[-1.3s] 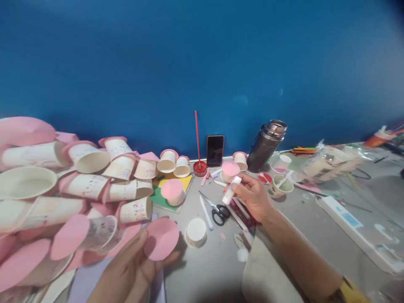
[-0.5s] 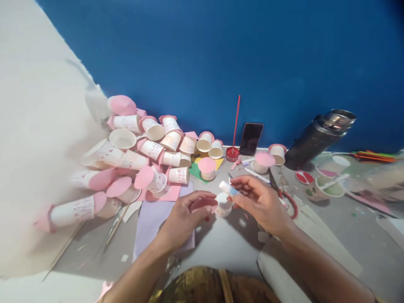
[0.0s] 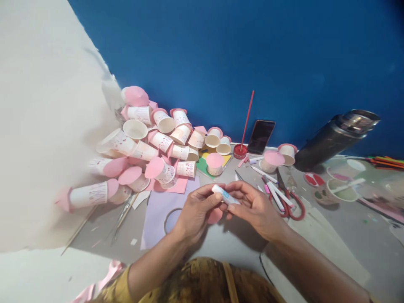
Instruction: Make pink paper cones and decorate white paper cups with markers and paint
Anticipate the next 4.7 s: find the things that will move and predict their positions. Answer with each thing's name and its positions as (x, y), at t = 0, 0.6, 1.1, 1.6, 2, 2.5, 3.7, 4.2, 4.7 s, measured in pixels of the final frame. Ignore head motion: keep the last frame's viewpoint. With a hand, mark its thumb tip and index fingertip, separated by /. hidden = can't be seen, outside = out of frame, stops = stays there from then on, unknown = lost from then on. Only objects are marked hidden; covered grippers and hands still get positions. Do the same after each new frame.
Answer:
pink paper circle: (215, 215) (207, 216) (210, 217) (210, 203) (210, 202) (216, 199) (214, 198) (213, 199) (217, 198)
left hand: (224, 194)/(225, 188) (220, 192)/(220, 189) (222, 197)/(222, 188) (204, 202)/(205, 205) (208, 197)/(207, 194) (213, 196)/(220, 189) (210, 191)/(214, 189) (205, 189)/(205, 196) (211, 190)/(218, 196)
right hand: (226, 206)/(225, 192) (225, 202)/(229, 209) (228, 199)/(226, 202) (231, 195)/(230, 195) (221, 204)/(221, 201) stops

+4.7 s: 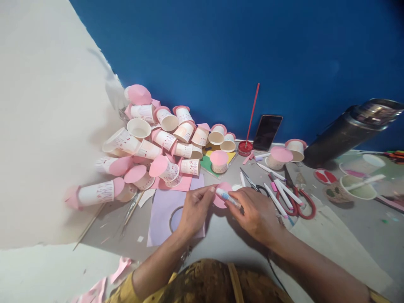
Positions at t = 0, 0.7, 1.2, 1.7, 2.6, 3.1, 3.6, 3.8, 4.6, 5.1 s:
white glue stick: (228, 198) (224, 199) (232, 197) (222, 200) (220, 198) (224, 197) (221, 198) (222, 199) (264, 175) (259, 191)
pink paper circle: (222, 196) (218, 201) (224, 201) (218, 205) (219, 199) (219, 199) (218, 200) (219, 201) (210, 204) (206, 191)
left hand: (216, 188)/(223, 194) (213, 187)/(220, 187) (221, 202)/(221, 186) (214, 194)/(216, 184) (205, 189)/(216, 185) unknown
right hand: (228, 199)/(229, 198) (226, 202)/(228, 200) (229, 198)/(232, 197) (227, 203)/(226, 202) (229, 204)/(225, 202) (229, 201)/(228, 199) (231, 204)/(224, 200) (227, 203)/(226, 201) (269, 173)/(264, 182) (257, 191)/(257, 192)

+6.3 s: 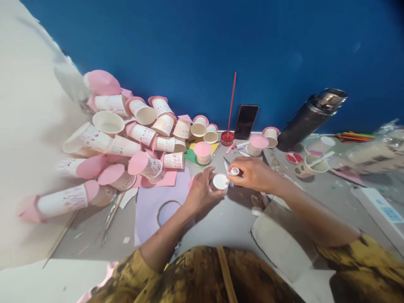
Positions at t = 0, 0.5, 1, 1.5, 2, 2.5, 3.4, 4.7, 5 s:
white glue stick: (234, 173) (231, 183) (249, 160) (255, 163) (246, 183) (244, 184) (242, 178) stops
pink paper circle: (191, 183) (191, 183) (198, 185) (199, 181) (221, 179) (221, 182) stops
decorated white paper cup: (220, 184) (220, 185) (223, 189) (223, 189) (223, 189) (223, 189) (225, 193) stops
left hand: (223, 191)/(216, 169) (223, 191)/(217, 170) (196, 184)/(199, 182) (195, 185)/(195, 188) (218, 180)/(214, 183) (220, 181)/(212, 188) (218, 184)/(219, 177) (220, 184)/(219, 171) (221, 185)/(219, 173)
right hand: (231, 175)/(232, 174) (229, 186)/(227, 186) (246, 157)/(247, 160) (256, 155)/(254, 159) (235, 178)/(237, 184) (231, 180)/(236, 185) (230, 183)/(226, 178) (229, 184)/(225, 175) (229, 184)/(224, 175)

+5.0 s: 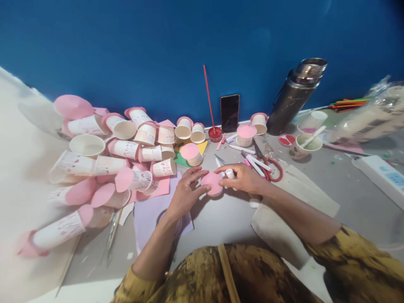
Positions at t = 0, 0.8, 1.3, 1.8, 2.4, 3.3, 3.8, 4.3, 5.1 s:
pink paper circle: (212, 183) (213, 183) (213, 182) (214, 182) (213, 184) (211, 183) (188, 171) (196, 168) (197, 175)
decorated white paper cup: (215, 194) (215, 193) (214, 192) (215, 193) (214, 194) (214, 193) (200, 180) (207, 180) (210, 180)
left hand: (211, 186)/(209, 173) (211, 186)/(210, 172) (209, 184)/(209, 171) (216, 193)/(214, 172) (214, 212)/(205, 181) (216, 195)/(193, 167) (193, 181)/(193, 179) (191, 175)/(194, 166) (192, 168)/(203, 167)
right hand: (219, 183)/(215, 174) (219, 185)/(213, 173) (219, 184)/(213, 174) (220, 184)/(213, 172) (218, 185)/(214, 175) (222, 175)/(221, 169) (221, 180)/(220, 176) (224, 178)/(227, 183) (222, 176)/(229, 182)

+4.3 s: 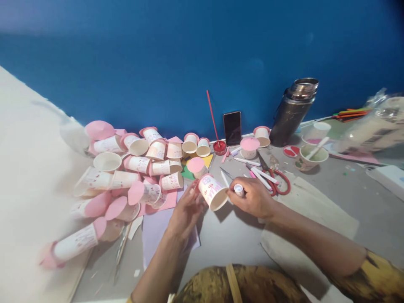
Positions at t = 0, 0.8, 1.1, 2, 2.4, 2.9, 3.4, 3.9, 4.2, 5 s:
pink paper circle: (202, 181) (203, 188) (203, 188) (204, 187) (204, 186) (202, 188) (203, 189) (204, 188) (204, 188) (209, 192)
left hand: (197, 187)/(201, 179) (198, 180)/(209, 180) (201, 182)/(208, 181) (201, 183)/(210, 181) (202, 183)/(210, 182) (196, 178)/(206, 177) (194, 179)/(209, 180) (200, 183)/(207, 184) (205, 185)/(210, 181) (213, 198)/(208, 182)

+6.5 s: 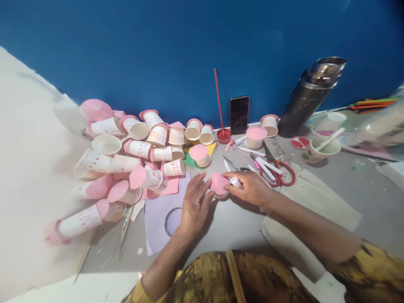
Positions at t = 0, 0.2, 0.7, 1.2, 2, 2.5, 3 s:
white glue stick: (234, 182) (236, 180) (235, 181) (236, 180) (234, 183) (244, 172) (242, 172)
pink paper circle: (219, 183) (219, 182) (218, 183) (219, 183) (219, 184) (209, 177) (178, 183)
decorated white paper cup: (221, 194) (220, 193) (220, 194) (220, 194) (220, 194) (218, 185) (188, 187)
left hand: (211, 192)/(212, 182) (207, 198)/(212, 187) (211, 206)/(218, 190) (211, 203)/(209, 180) (221, 197)/(218, 173) (217, 186)/(201, 162) (186, 189)/(166, 171)
right hand: (225, 187)/(220, 176) (227, 185)/(223, 175) (226, 186)/(222, 175) (227, 185)/(221, 173) (226, 189)/(219, 175) (232, 171)/(230, 165) (233, 168)/(232, 168)

